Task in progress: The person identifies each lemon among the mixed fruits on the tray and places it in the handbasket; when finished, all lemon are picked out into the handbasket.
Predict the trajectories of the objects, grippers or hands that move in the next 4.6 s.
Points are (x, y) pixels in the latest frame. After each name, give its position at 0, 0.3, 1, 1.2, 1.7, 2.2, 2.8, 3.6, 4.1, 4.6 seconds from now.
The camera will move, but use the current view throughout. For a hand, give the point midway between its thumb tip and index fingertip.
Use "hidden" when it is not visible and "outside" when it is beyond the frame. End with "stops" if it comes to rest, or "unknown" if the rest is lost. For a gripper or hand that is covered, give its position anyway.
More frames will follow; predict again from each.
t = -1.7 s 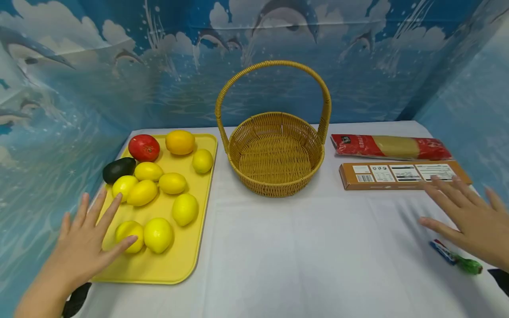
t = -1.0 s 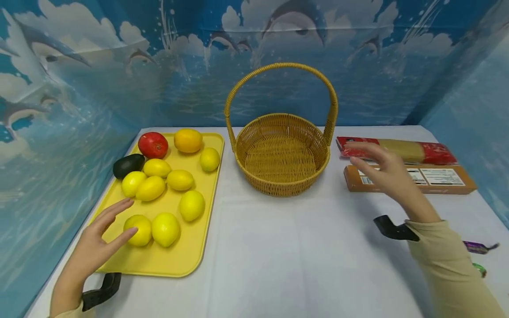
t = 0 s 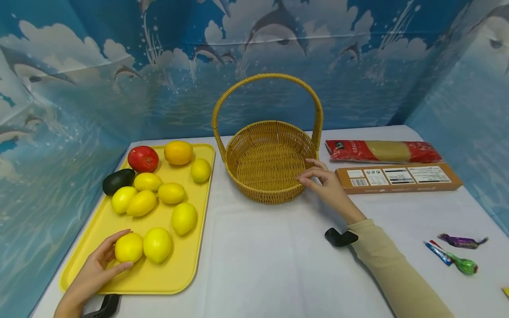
yellow lemon: (129, 248) (121, 245) (218, 160) (258, 161) (279, 178) (271, 181) stops
left hand: (140, 244) (130, 238) (226, 158) (267, 158) (291, 177) (292, 176) (215, 197) (145, 246) (168, 241) (168, 234)

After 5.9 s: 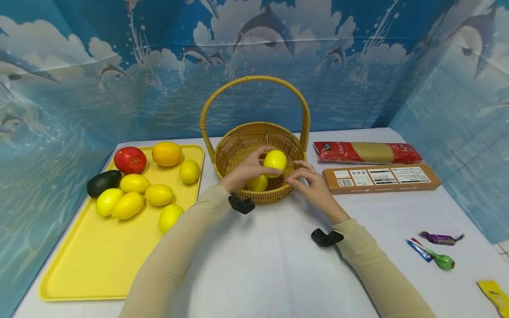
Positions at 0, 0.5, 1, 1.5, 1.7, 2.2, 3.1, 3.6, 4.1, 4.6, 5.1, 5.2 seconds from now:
yellow lemon: (274, 163) (281, 175) stops
yellow lemon: (171, 219) (171, 219) (171, 219) (171, 219) (171, 219) (179, 219) (246, 154) (282, 139) (285, 151) (287, 160) stops
left hand: (286, 160) (291, 172) (240, 163) (161, 205) (166, 210) (194, 213) (260, 146) (296, 132) (300, 146) (300, 143) (232, 151) (205, 159)

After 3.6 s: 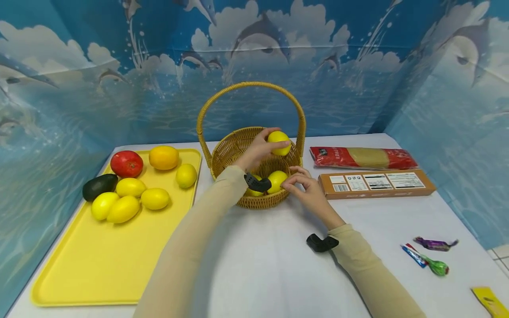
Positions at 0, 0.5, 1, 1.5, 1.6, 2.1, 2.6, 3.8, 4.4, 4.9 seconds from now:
yellow lemon: (278, 143) (282, 155) (283, 164) stops
yellow lemon: (155, 199) (155, 199) (155, 199) (155, 199) (155, 199) (155, 199) (161, 200) (172, 166) (259, 133) (267, 145)
left hand: (293, 136) (297, 151) (296, 147) (228, 155) (201, 163) (156, 184) (173, 192) (185, 160) (272, 127) (278, 138)

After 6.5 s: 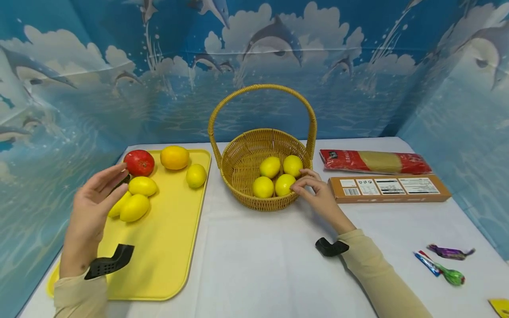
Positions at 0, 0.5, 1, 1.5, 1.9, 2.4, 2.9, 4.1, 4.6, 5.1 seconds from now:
yellow lemon: (134, 208) (134, 208) (143, 206) (158, 193) (226, 155) (269, 136) (273, 151) (277, 152) stops
left hand: (135, 177) (115, 207) (148, 204) (167, 188) (233, 152) (278, 134) (277, 146) (150, 169) (113, 191) (125, 198)

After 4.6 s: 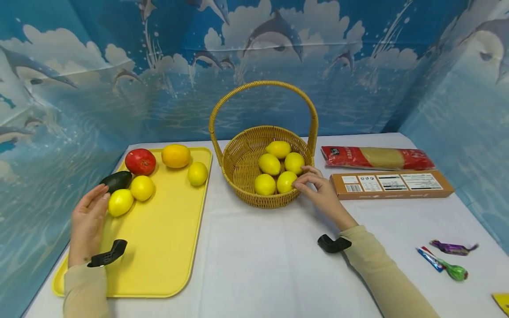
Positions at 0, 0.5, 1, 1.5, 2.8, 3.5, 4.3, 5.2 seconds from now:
yellow lemon: (120, 202) (123, 202) (127, 204) (116, 193) (259, 155) (249, 171) (244, 175) (244, 175)
left hand: (114, 190) (126, 197) (132, 199) (120, 192) (259, 145) (262, 156) (260, 160) (123, 178)

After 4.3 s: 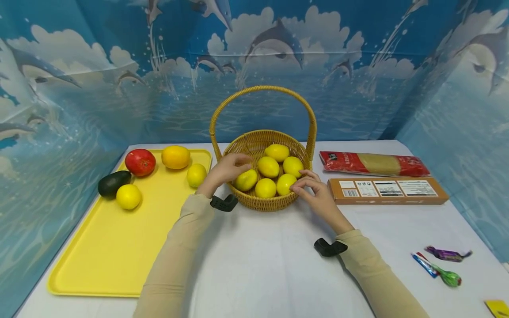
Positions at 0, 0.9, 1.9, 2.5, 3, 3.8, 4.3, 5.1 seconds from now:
yellow lemon: (129, 196) (129, 196) (173, 167) (259, 136) (255, 145) (252, 158) stops
left hand: (260, 163) (124, 178) (183, 162) (268, 129) (265, 140) (269, 141) (201, 145) (211, 170)

